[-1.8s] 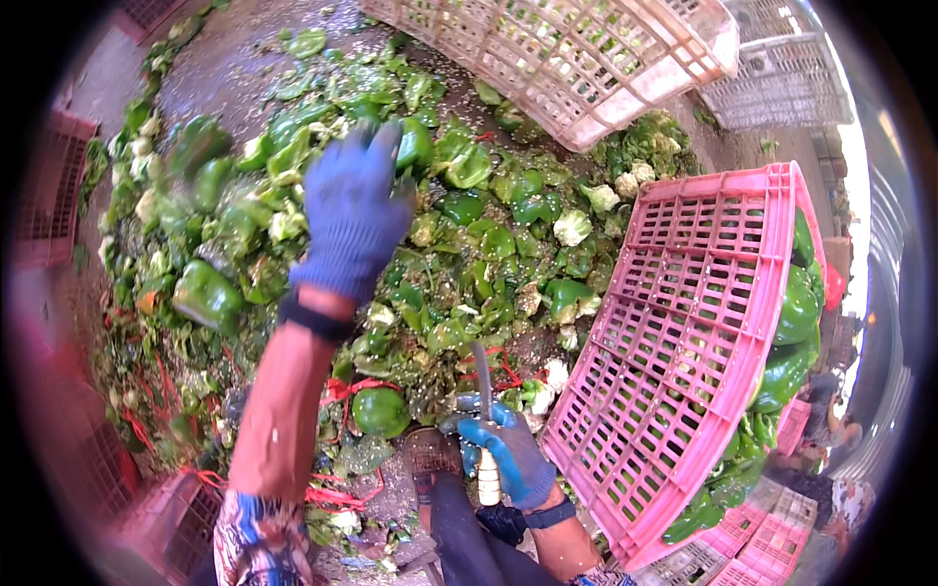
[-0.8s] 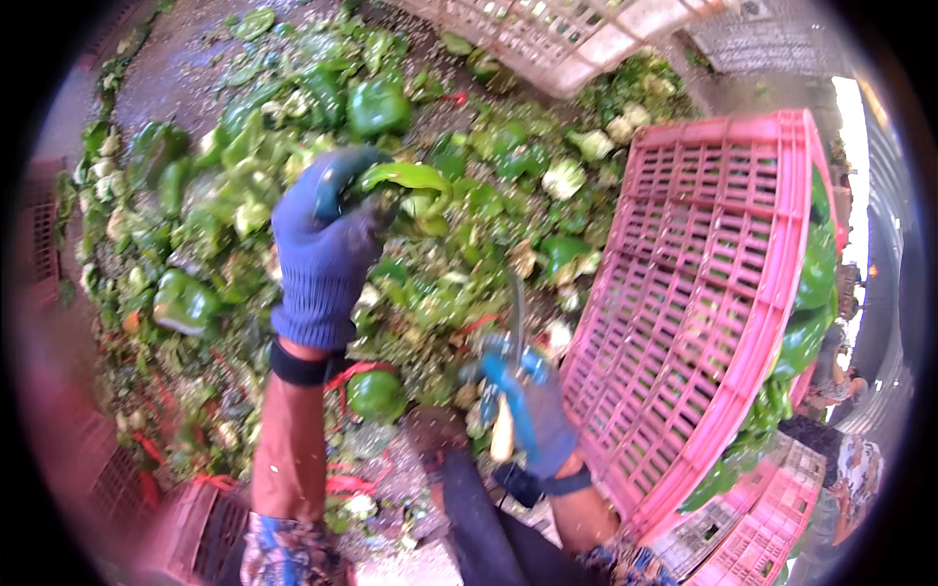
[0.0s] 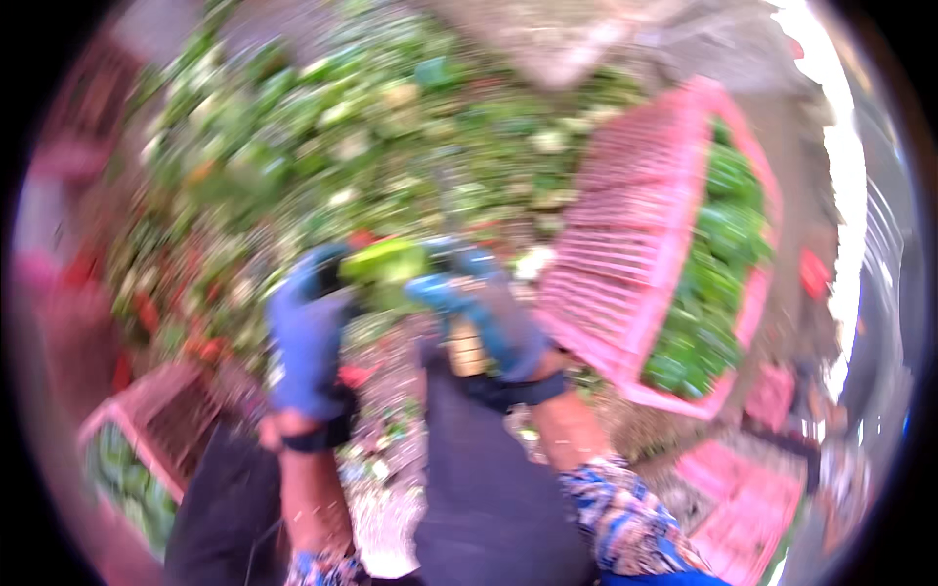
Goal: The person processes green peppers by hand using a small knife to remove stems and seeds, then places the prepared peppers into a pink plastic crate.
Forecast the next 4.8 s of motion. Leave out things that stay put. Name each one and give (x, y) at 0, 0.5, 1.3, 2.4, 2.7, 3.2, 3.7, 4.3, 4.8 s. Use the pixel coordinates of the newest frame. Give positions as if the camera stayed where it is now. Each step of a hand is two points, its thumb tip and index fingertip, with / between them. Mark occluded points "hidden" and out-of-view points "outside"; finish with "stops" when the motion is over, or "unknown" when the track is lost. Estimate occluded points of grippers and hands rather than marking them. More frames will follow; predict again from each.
small curved knife with pale handle: (457, 271) (670, 299) (435, 181) (389, 255) (383, 288) (642, 327) (424, 259) (339, 107) (350, 219)
green pepper piece: hidden hidden hidden (343, 249) (338, 283) (626, 300) hidden hidden hidden
green bell pepper: (435, 73) (435, 73) (435, 73) (435, 73) (435, 73) (435, 73) (435, 73) (292, 109) (268, 209)
left hand: (324, 289)/(326, 248) (255, 346)/(245, 319) (316, 371)/(305, 345) (322, 270)/(314, 246) (305, 304)/(304, 280) (326, 329)/(317, 305) (315, 354)/(304, 329) (303, 322)/(295, 303) (302, 256)/(290, 208)
right hand: (391, 285)/(388, 252) (647, 281)/(660, 282) (405, 190)/(406, 176) (355, 263)/(358, 266) (352, 286)/(356, 288) (617, 316)/(629, 283) (398, 262)/(406, 253) (307, 127)/(348, 117) (312, 254)/(322, 197)

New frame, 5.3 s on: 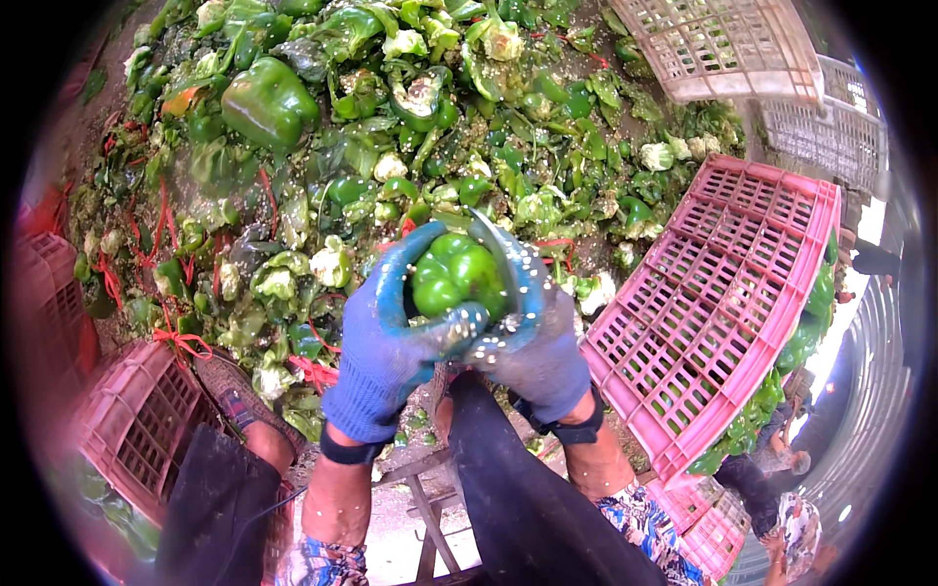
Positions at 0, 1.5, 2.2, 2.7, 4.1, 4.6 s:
small curved knife with pale handle: (513, 290) (542, 357) (687, 370) (693, 407) hidden (536, 326)
green bell pepper: (459, 278) (530, 312) (756, 386) (787, 411) (554, 356) (491, 328)
left hand: (476, 321)/(429, 227) (544, 338)/(512, 274) (784, 424)/(780, 355) (784, 405)/(782, 344) (608, 261)/(615, 255) (472, 296)/(478, 273)
right hand: (438, 334)/(472, 234) (498, 358)/(550, 286) (665, 355)/(708, 335) (675, 387)/(676, 366) (586, 315)/(642, 290) (463, 360)/(513, 308)

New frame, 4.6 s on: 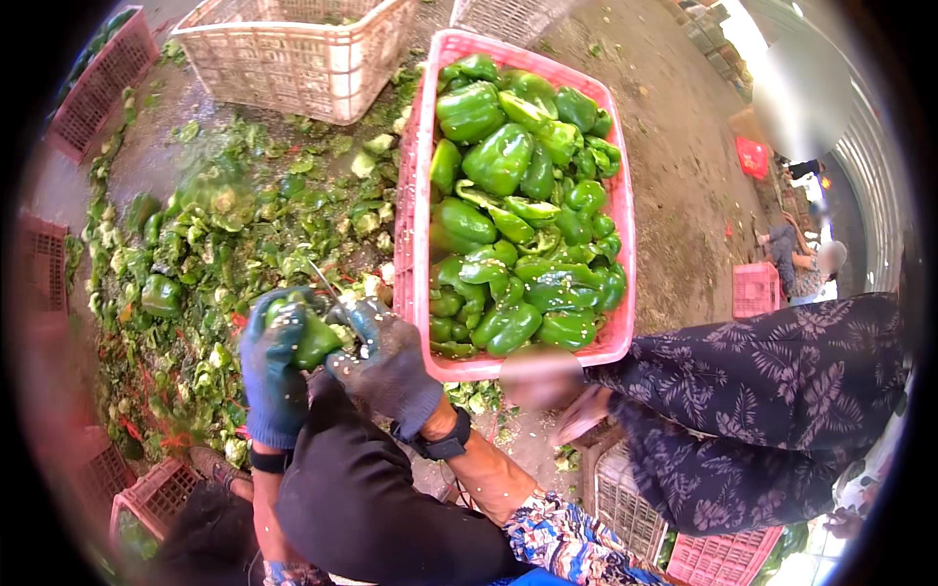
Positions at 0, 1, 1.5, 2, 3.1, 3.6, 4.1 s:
small curved knife with pale handle: (352, 319) (631, 355) (497, 342) (340, 92) (314, 289) (287, 324) (319, 282)
green bell pepper: (303, 333) (532, 308) hidden hidden hidden hidden hidden
green bell pepper: (154, 227) (154, 227) (154, 227) (154, 227) (154, 227) (159, 234) (165, 243)
green pepper stem core: hidden (592, 322) (444, 348) hidden hidden hidden hidden
left hand: (288, 323)/(294, 310) (494, 358)/(515, 327) (238, 327)/(230, 291) (268, 359)/(264, 348) (153, 211)/(142, 204) unknown
right hand: (316, 365)/(327, 317) (591, 320)/(597, 299) (445, 338)/(443, 330) (294, 56)/(281, 77) (298, 303)/(292, 305) (263, 327)/(266, 329) (293, 296)/(294, 292)

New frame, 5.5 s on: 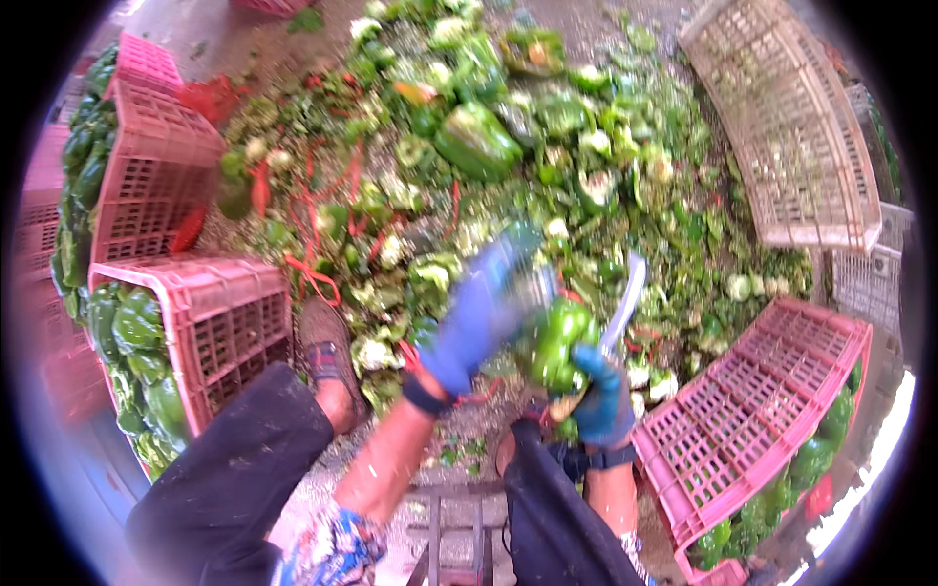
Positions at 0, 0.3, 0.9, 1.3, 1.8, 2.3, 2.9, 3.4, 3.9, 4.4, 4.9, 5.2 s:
small curved knife with pale handle: (604, 349) (599, 303) (585, 342) (586, 349) (584, 349) (575, 357) (604, 366) (632, 395) (828, 350) (552, 348) (700, 517) (709, 540)
green bell pepper: (557, 344) (556, 328) (542, 345) (536, 347) (548, 338) (542, 356) (512, 361) (483, 356) (497, 356) (541, 340) (719, 526) (711, 504)
green pepper stem core: hidden hidden hidden hidden hidden hidden (565, 355) (603, 375) hidden hidden hidden hidden
left hand: (532, 269)/(515, 217) (579, 280)/(572, 263) (548, 319)/(544, 298) (535, 304)/(540, 287) (554, 314)/(558, 288) (532, 332)/(533, 313) (505, 307)/(527, 300) (457, 307)/(489, 309) (458, 292)/(503, 296) (492, 311)/(537, 281) (771, 520)/(762, 425) (793, 507)/(797, 437)
right hand: (569, 344)/(553, 314) (587, 301)/(553, 290) (542, 349)/(534, 326) (554, 345)/(543, 327) (549, 353)/(529, 338) (524, 370)/(547, 330) (568, 359)/(558, 353) (605, 370)/(595, 381) (818, 325)/(802, 287) (515, 371)/(524, 340) (685, 530)/(704, 493) (713, 523)/(709, 521)

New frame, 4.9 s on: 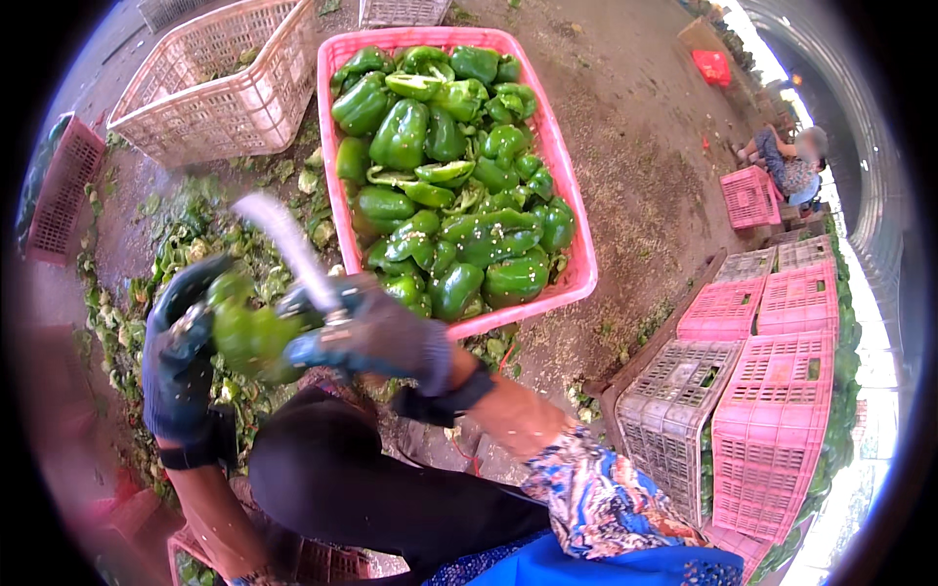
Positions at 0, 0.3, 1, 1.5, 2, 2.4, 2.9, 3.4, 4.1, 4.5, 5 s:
small curved knife with pale handle: (331, 308) (514, 241) (395, 222) (285, 311) (273, 308) (294, 315) (299, 330) (298, 335) (348, 262) (462, 257) (557, 257)
green bell pepper: (252, 331) (453, 236) (457, 248) (461, 260) stops
round green bell pepper: (239, 347) (239, 347) (239, 347) (272, 336) (241, 341) (239, 345) (231, 338) (227, 344) (290, 251) (404, 219) (414, 196)
cup-shaped green pepper slice: hidden hidden hidden hidden hidden hidden hidden hidden (337, 220) (448, 208) (457, 181)
left hand: (196, 303)/(215, 259) (202, 262)/(217, 220) (250, 389)/(251, 390) (289, 353)/(275, 348) (282, 358)/(243, 337) (272, 365)/(223, 342) (252, 359)/(214, 336) (242, 370)/(194, 341) (277, 309)/(227, 215) (409, 279)/(389, 177) (406, 253)/(391, 152)
right hand: (290, 348)/(284, 310) (477, 238)/(480, 240) (360, 263)/(353, 244) (271, 344)/(287, 313) (267, 335)/(259, 313) (271, 348)/(275, 303) (294, 343)/(274, 320) (288, 353)/(280, 330) (325, 289)/(321, 257) (446, 254)/(451, 248) (519, 273)/(522, 244)

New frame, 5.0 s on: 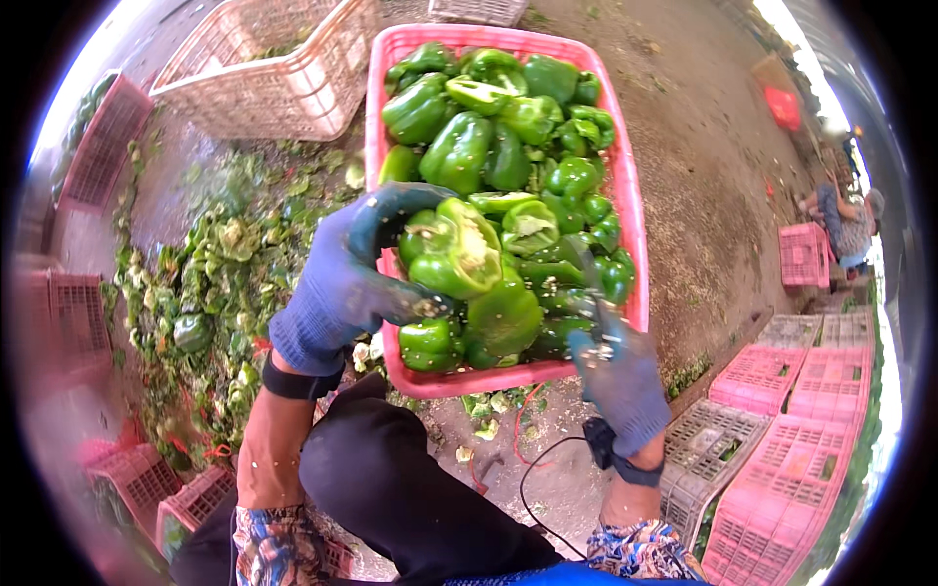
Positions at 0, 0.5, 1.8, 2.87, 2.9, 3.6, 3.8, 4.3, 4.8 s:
small curved knife with pale handle: (604, 315) (460, 273) (271, 324) (360, 389) (364, 389) (557, 236) (479, 211) (474, 196) (294, 318)
round green bell pepper: (451, 249) (367, 290) (261, 352) (221, 346) (224, 337) (406, 235) (404, 239) hidden hidden
cup-shaped green pepper slice: (529, 227) (529, 227) (529, 227) (529, 227) (529, 227) (529, 227) (454, 217) (403, 203) (283, 340)
left hand: (437, 310)/(432, 195) (340, 310)/(344, 241) (246, 356)/(239, 336) (195, 322)/(209, 297) (201, 305)/(216, 281) (413, 247)/(414, 190) (411, 251)/(408, 189) (382, 246)/(400, 186) (264, 364)/(265, 319)
right hand: (562, 327)/(570, 295) (400, 297)/(404, 261) (271, 361)/(266, 342) (343, 400)/(342, 362) (351, 399)/(349, 359) (508, 266)/(523, 227) (467, 219)/(467, 194) (410, 226)/(415, 213) (272, 332)/(245, 292)

